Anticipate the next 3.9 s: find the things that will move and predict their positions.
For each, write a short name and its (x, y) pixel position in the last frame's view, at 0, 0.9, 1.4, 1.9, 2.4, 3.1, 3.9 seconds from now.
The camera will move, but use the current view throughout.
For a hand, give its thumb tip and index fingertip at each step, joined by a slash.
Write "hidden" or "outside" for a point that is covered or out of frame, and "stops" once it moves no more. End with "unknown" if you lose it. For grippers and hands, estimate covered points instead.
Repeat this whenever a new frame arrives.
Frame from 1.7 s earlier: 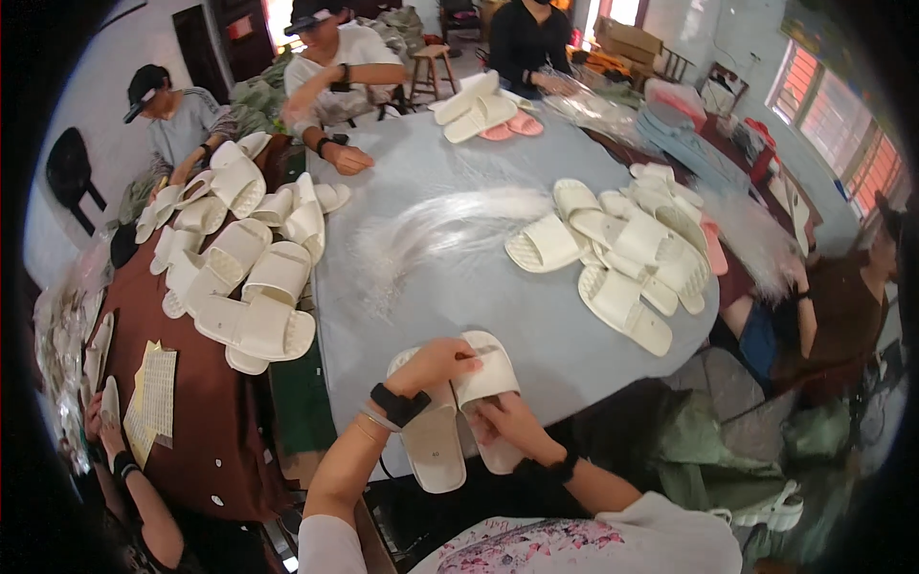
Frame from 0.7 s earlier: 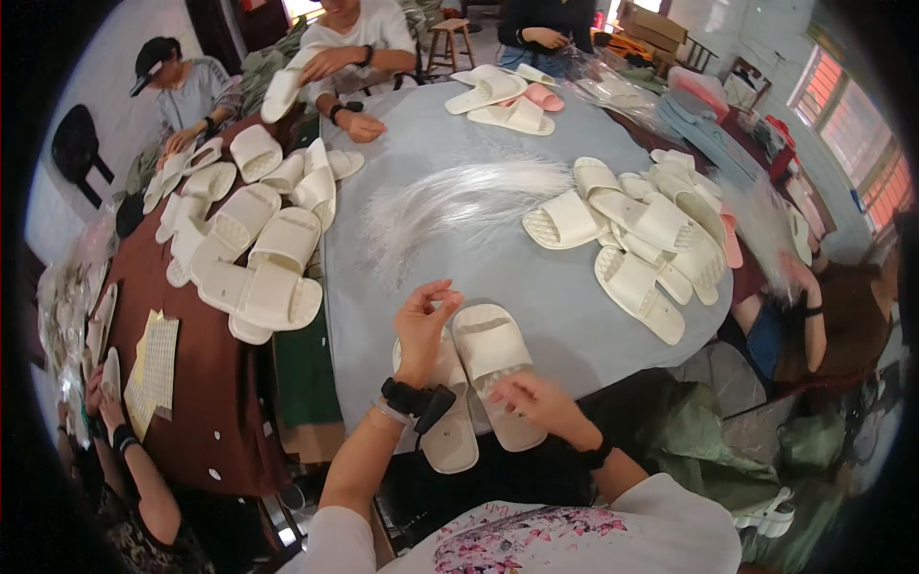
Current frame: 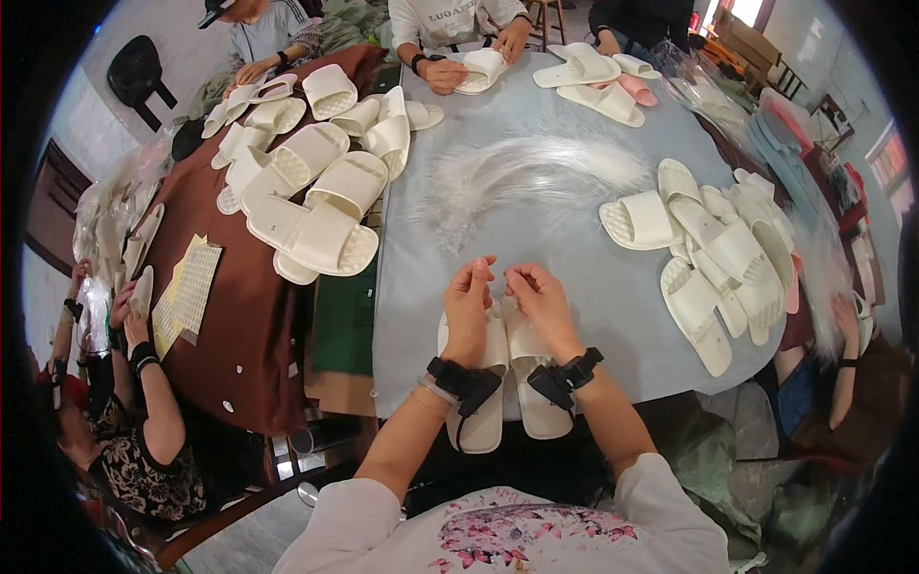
thin clear plastic tie: (498, 284) (507, 281) (510, 279) (512, 277) (520, 278) (510, 280) (512, 280)
left hand: (479, 262)/(493, 264) (493, 264)/(500, 261) (499, 266)/(508, 261) (499, 268)/(512, 266) (510, 270)/(517, 266) stops

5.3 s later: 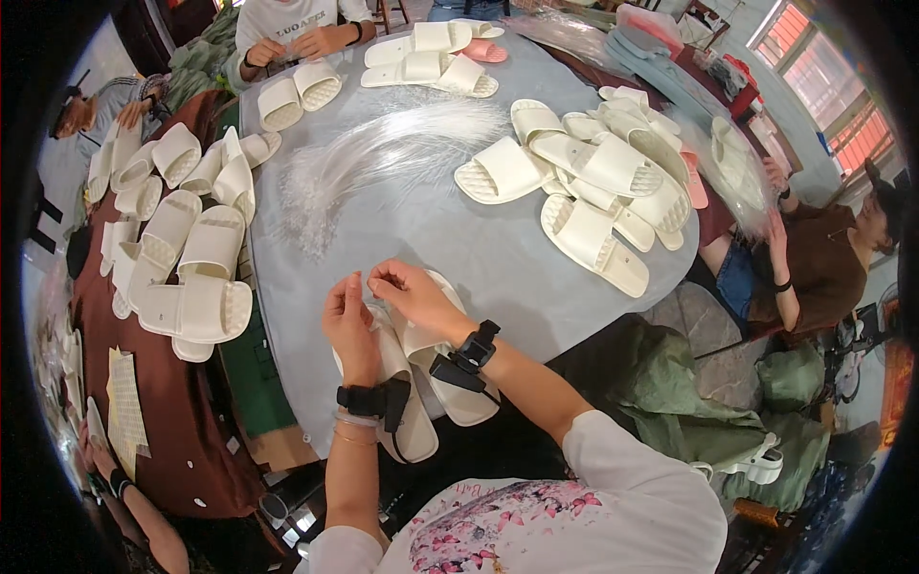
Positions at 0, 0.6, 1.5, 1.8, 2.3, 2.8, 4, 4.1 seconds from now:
white slide slipper: (399, 390) (399, 390) (399, 390) (399, 390) (399, 390) (399, 390) (386, 355) (390, 348)
white slide slipper: (447, 353) (447, 353) (447, 353) (447, 353) (447, 353) (447, 353) (451, 327) (457, 323)
left hand: (351, 280)/(357, 275) (344, 282)/(351, 278) (351, 280)/(357, 274) (349, 281)/(356, 277) (357, 278)/(365, 276) (351, 279)/(358, 276) (220, 290)/(169, 284) (218, 297)/(168, 286)
right hand: (374, 284)/(372, 285) (375, 288)/(375, 287) (379, 283)/(378, 283) (374, 287)/(375, 288) (378, 284)/(378, 284) (377, 281)/(375, 280) (416, 379)/(408, 335) (424, 371)/(417, 327)

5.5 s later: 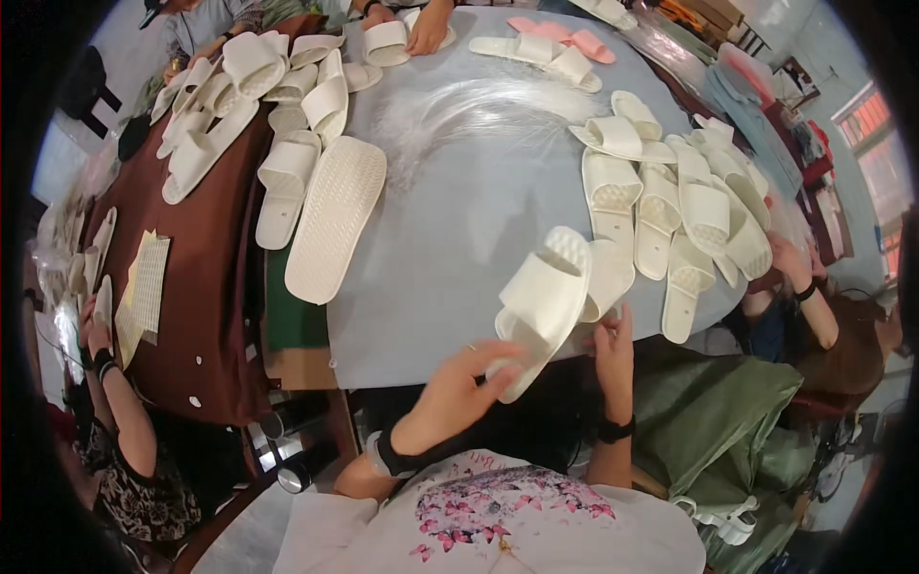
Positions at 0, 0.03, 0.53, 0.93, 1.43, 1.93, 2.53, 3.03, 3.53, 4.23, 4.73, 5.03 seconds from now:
white slide slipper: (543, 311) (539, 315) (507, 322) (529, 317) (501, 307) (493, 287) (470, 286) (471, 289) (482, 263) (470, 277) stops
white slide slipper: (592, 287) (590, 288) (487, 250) (451, 289) (433, 291) (417, 268) (394, 262) (408, 274) (415, 272) (406, 282) stops
left hand: (517, 375)/(519, 343) (506, 367)/(505, 333) (488, 368)/(468, 315) (467, 383)/(461, 332) (452, 392)/(438, 335) (426, 365)/(423, 313) (420, 342)/(413, 319) (423, 342)/(413, 318) (439, 366)/(423, 314) (453, 370)/(425, 297) (445, 371)/(417, 298) (369, 449)/(378, 431)
right hand: (592, 324)/(604, 301) (596, 325)/(611, 302) (516, 342)/(542, 282) (545, 314)/(561, 271) (523, 313)/(540, 271) (476, 326)/(505, 291) (446, 354)/(466, 318) (447, 350)/(468, 315) (490, 332)/(489, 294) (511, 335)/(508, 311) (528, 337)/(526, 326) (593, 478)/(587, 468)

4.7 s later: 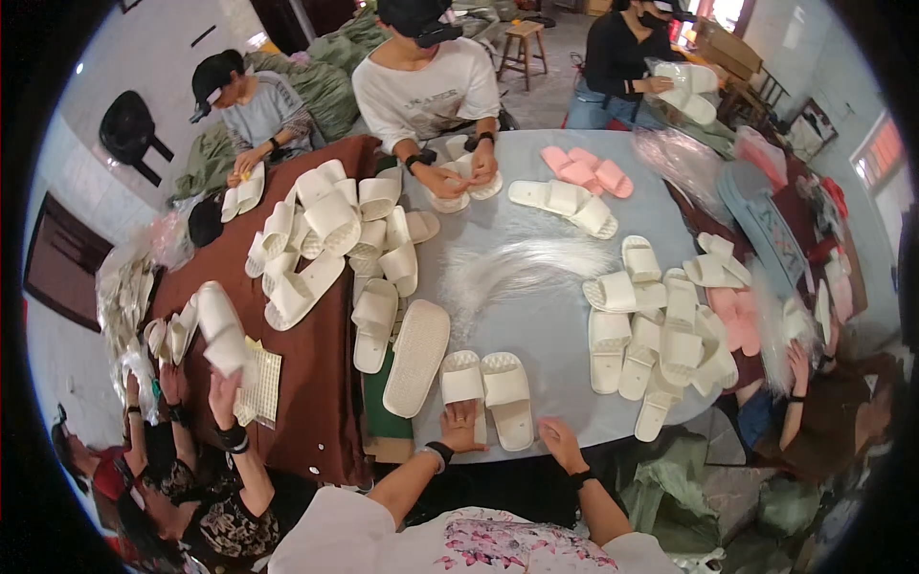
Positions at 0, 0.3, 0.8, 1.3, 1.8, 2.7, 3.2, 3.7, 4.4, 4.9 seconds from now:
left hand: (487, 449)/(471, 399) (432, 497)/(439, 485) (398, 488)/(399, 489) (386, 448)/(385, 446) (420, 432)/(415, 426) (404, 518)/(396, 507) (457, 497)/(458, 488) (471, 502)/(471, 502) (490, 493)/(488, 490) (464, 522)/(470, 513)
right hand: (544, 434)/(544, 426) (581, 525)/(578, 517) (579, 499)/(581, 488) (571, 495)/(571, 486) (567, 546)/(569, 541) (587, 528)/(586, 525) (594, 466)/(582, 462) (577, 482)/(571, 478) (519, 478)/(515, 489) (538, 513)/(534, 507)

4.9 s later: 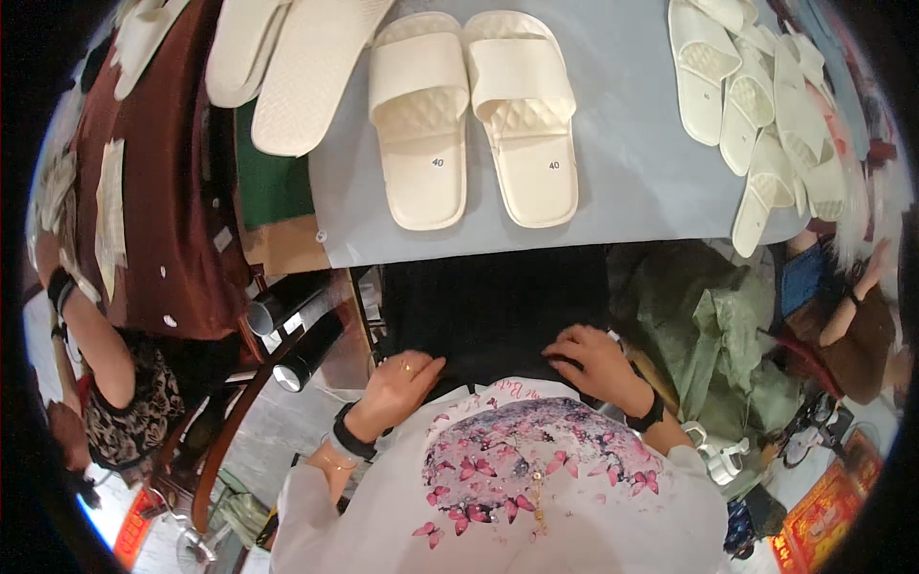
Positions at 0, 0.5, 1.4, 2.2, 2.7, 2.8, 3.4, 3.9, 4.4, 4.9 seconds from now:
white slide slipper: (524, 116) (524, 116) (524, 116) (524, 116) (524, 116) (524, 116) (555, 129) stops
white slide slipper: (421, 119) (421, 119) (421, 119) (421, 119) (421, 119) (421, 119) (456, 148) (447, 146) stops
thin clear plastic tie: hidden hidden hidden hidden hidden hidden hidden hidden (541, 184) (663, 295)
left hand: (435, 383)/(445, 365) (417, 399)/(414, 381) (402, 299)/(390, 293) (405, 368)/(402, 374) (384, 334)/(371, 345) (383, 307)/(367, 311) (554, 229)/(537, 165) (561, 237)/(558, 169) (563, 235)/(554, 172) (559, 166)/(618, 221)
right hand: (562, 366)/(557, 354) (554, 381)/(545, 360) (609, 312)/(612, 310) (604, 363)/(605, 359) (595, 350)/(600, 345) (606, 327)/(615, 323) (562, 233)/(573, 171) outside (584, 215)/(565, 209) (735, 373)/(732, 360)

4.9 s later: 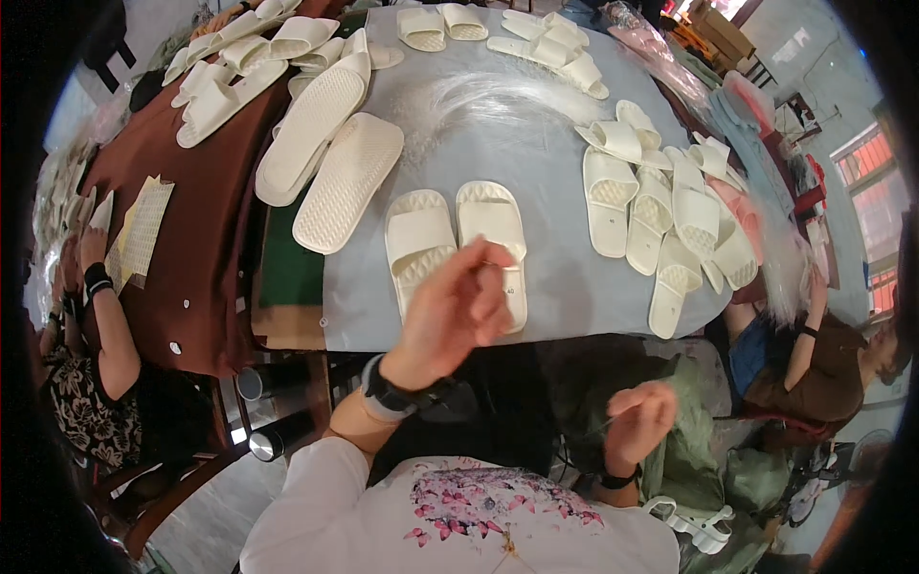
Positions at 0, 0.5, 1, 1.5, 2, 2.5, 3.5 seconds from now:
white slide slipper: (492, 244) (492, 244) (492, 244) (492, 244) (492, 244) (492, 244) (501, 261)
white slide slipper: (421, 258) (421, 258) (421, 258) (422, 261) (421, 260) (444, 276) (444, 276)
thin clear plastic tie: (563, 333) (536, 399) (516, 292) (430, 232) (433, 229) (495, 210) (476, 255)
left hand: (483, 251)/(516, 277) (485, 308)/(529, 329) (435, 297)/(459, 311) (431, 250)/(440, 252) (436, 241)/(441, 235) (474, 229)/(483, 208) (491, 239)/(482, 230)
right hand: (655, 399)/(650, 391) (597, 464)/(594, 457) (613, 269)/(599, 266) (427, 192)/(426, 198) (424, 196)/(424, 198) (510, 203)/(498, 193) (493, 260)/(489, 249)

